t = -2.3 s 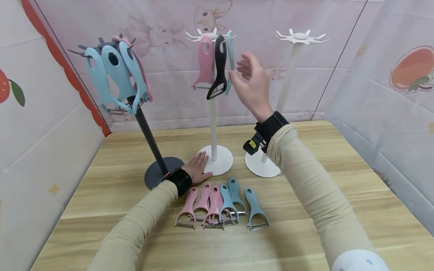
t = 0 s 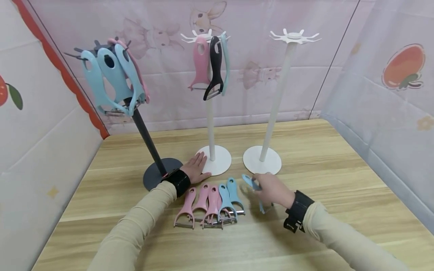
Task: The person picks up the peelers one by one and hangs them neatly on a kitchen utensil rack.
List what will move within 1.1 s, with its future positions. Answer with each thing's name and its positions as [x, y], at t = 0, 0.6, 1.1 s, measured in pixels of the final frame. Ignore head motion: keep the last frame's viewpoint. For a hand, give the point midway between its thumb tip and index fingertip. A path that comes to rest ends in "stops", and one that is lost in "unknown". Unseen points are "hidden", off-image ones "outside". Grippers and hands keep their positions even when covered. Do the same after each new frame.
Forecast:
light blue peeler: [255, 190] [252, 128] [244, 58]
right hand: [250, 186] [249, 125] [243, 54]

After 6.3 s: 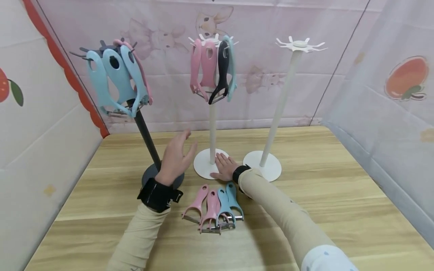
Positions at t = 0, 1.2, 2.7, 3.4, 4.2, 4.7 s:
pink peeler: [197, 202] [197, 202] [204, 195] [224, 152] [294, 75] [300, 74]
left hand: [190, 136] [193, 169] [198, 195] [219, 164] [290, 91] [295, 88]
right hand: [210, 165] [260, 169] [259, 165] unknown

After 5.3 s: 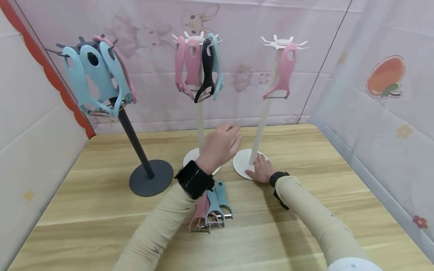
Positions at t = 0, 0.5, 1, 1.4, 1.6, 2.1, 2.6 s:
pink peeler: [200, 212] [200, 212] [198, 213] [195, 204] [194, 178] [229, 136] [265, 73]
left hand: [237, 133] [204, 186] [199, 201] [195, 193] [195, 178] [230, 126] [262, 62]

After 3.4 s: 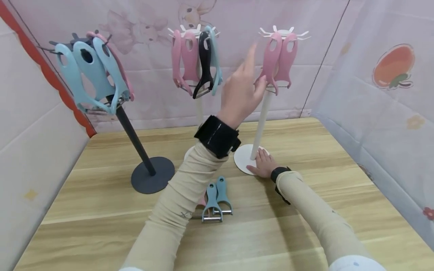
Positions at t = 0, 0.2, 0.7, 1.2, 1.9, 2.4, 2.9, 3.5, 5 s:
pink peeler: [202, 202] [202, 202] [202, 202] [201, 203] [201, 204] [197, 202] [208, 166] [236, 117] [260, 59]
left hand: [256, 61] [246, 91] [220, 155] [203, 185] [197, 196] [193, 194] [203, 165] [231, 115] [251, 62]

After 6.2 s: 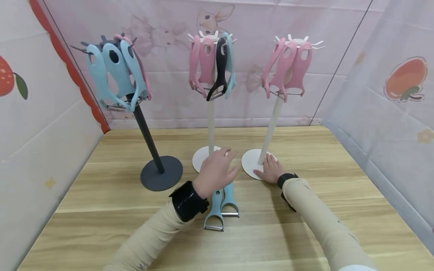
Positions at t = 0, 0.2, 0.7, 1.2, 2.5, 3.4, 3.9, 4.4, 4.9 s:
light blue peeler: [216, 210] [216, 210] [216, 214] [215, 208] [233, 152] [266, 56] [273, 49] [268, 67] [268, 67]
left hand: [234, 159] [228, 173] [221, 191] [213, 202] [231, 149] [260, 58] [267, 49] [263, 68] [241, 122]

